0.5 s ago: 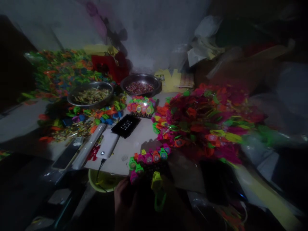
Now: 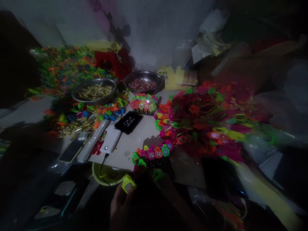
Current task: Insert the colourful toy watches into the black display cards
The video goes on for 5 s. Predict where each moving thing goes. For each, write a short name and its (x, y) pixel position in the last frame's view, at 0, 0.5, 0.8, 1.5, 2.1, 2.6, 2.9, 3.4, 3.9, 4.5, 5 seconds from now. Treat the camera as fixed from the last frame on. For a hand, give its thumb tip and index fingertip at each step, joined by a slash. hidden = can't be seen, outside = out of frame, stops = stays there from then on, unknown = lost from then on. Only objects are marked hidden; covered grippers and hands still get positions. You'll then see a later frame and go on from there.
black display card with watches: (154, 164) (154, 163) (153, 161) (157, 159) (159, 161) (159, 160) (159, 161) (160, 161) (158, 162) (156, 160) (156, 160)
green toy watch: (158, 175) (153, 167) (146, 165) hidden hidden hidden hidden hidden hidden (147, 167) hidden
yellow toy watch: (128, 184) (130, 185) (131, 183) (153, 161) (155, 161) (155, 161) (156, 161) (157, 160) (156, 161) (154, 163) (152, 163)
left hand: (133, 186)/(131, 179) (133, 187)/(130, 180) (134, 185)/(131, 179) (157, 164)/(153, 153) (156, 164)/(155, 156) (155, 162)/(153, 154) (155, 163)/(155, 153) (158, 165)/(156, 160) (151, 170)/(157, 157) (144, 170)/(151, 158) (144, 169)/(153, 159)
right hand: (154, 179)/(149, 176) (151, 174)/(147, 173) (147, 172)/(141, 169) (167, 172)/(163, 169) (180, 176)/(176, 172) (182, 176)/(177, 174) (181, 177)/(176, 174) (176, 177)/(171, 172) unknown

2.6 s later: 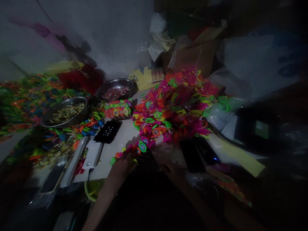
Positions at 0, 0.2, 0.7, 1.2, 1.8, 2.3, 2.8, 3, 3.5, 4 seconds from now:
yellow toy watch: (135, 160) (135, 161) (134, 159) (135, 161) (136, 163) (133, 164) (130, 165) stops
pink toy watch: hidden hidden hidden hidden hidden hidden hidden hidden (167, 143) (144, 163)
left hand: (134, 162)/(133, 155) (134, 162)/(134, 153) (135, 163)/(134, 159) (131, 170)/(134, 156) (126, 173)/(130, 160) (127, 172)/(132, 160) (131, 171)/(130, 158) stops

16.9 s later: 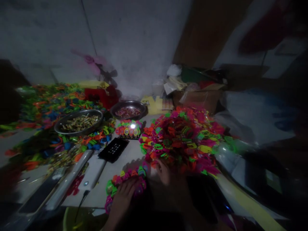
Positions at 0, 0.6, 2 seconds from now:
left hand: (132, 191)/(140, 181) (131, 190)/(140, 179) (139, 192)/(141, 178)
right hand: (158, 165)/(154, 160) (151, 153)/(152, 152) (150, 191)/(150, 188)

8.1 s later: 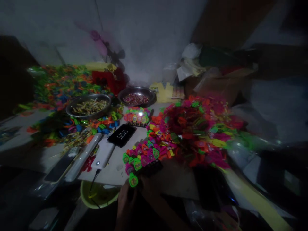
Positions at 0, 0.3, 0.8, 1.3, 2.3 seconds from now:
green toy watch: (133, 181) (133, 180) (124, 182) (120, 186) (102, 188)
left hand: (135, 189)/(133, 180) (135, 185)/(133, 179) (133, 186)/(131, 182) (135, 198)/(131, 197) (117, 190)/(117, 189)
right hand: (139, 186)/(136, 177) (165, 163)/(162, 158) (169, 165)/(165, 158) (170, 161)/(170, 157) unknown

